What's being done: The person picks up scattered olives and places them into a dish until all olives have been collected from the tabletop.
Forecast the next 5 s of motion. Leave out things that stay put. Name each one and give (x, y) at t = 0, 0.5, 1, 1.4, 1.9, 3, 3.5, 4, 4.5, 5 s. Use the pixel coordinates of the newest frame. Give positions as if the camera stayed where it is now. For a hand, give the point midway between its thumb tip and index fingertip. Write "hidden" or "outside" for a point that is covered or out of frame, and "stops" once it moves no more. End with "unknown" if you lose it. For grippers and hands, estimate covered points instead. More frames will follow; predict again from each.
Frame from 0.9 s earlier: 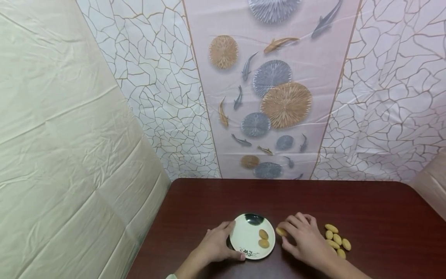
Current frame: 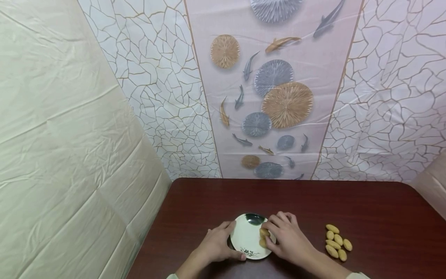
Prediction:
yellow-green olive: (265, 231) (260, 233) (246, 231) stops
right hand: (268, 231) (263, 234) (263, 233) (267, 234) (278, 232) (295, 234) (305, 238) (314, 242) (323, 242) (325, 243)

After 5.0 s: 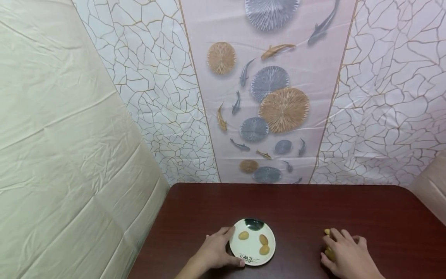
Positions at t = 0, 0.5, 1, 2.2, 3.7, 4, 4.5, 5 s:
yellow-green olive: (330, 254) (330, 255) (327, 255) (300, 248) (276, 246) (269, 246) (262, 248) (259, 249)
right hand: (324, 247) (325, 250) (323, 248) (296, 245) (273, 244) (267, 245) (260, 247) (257, 249)

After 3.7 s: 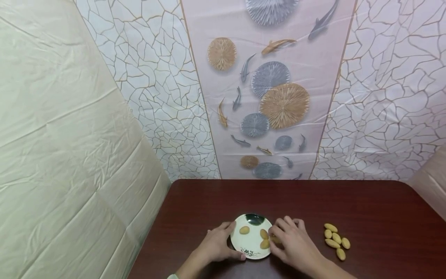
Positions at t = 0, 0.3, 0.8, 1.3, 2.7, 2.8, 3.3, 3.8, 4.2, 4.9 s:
yellow-green olive: (276, 240) (269, 241) (262, 242) (260, 244) (258, 249) stops
right hand: (273, 238) (268, 239) (261, 241) (258, 243) (263, 241) (266, 241) (279, 241) (291, 241) (299, 241) (312, 242)

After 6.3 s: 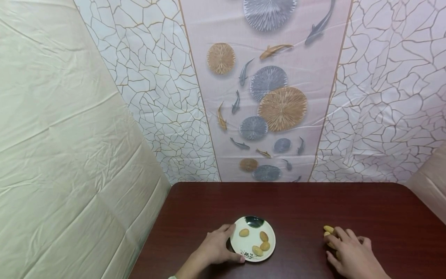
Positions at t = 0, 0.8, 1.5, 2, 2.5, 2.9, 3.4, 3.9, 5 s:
yellow-green olive: (332, 246) (331, 245) (330, 244) (321, 242) (306, 236) (298, 234) (288, 233) (280, 234) (265, 234)
right hand: (327, 247) (331, 244) (330, 244) (322, 243) (308, 238) (301, 236) (290, 234) (281, 234) (267, 236)

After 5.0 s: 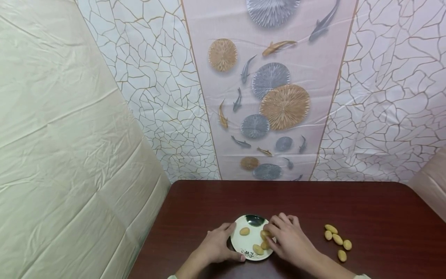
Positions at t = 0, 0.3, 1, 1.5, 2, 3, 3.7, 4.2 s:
yellow-green olive: (266, 233) (261, 235) (254, 237) (256, 241) stops
right hand: (268, 235) (264, 237) (257, 237) (256, 236) (262, 236) (280, 236) (293, 236) (301, 235)

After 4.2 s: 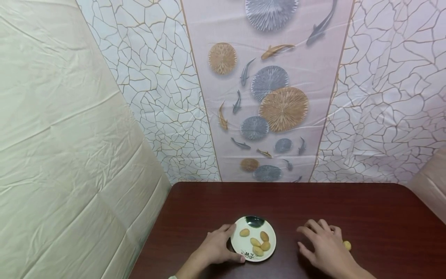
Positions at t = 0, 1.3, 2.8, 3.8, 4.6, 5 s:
yellow-green olive: hidden hidden (336, 239) (329, 236) (317, 234) (309, 235)
right hand: (300, 236) (322, 233) (335, 237) (329, 235) (316, 235) (308, 236)

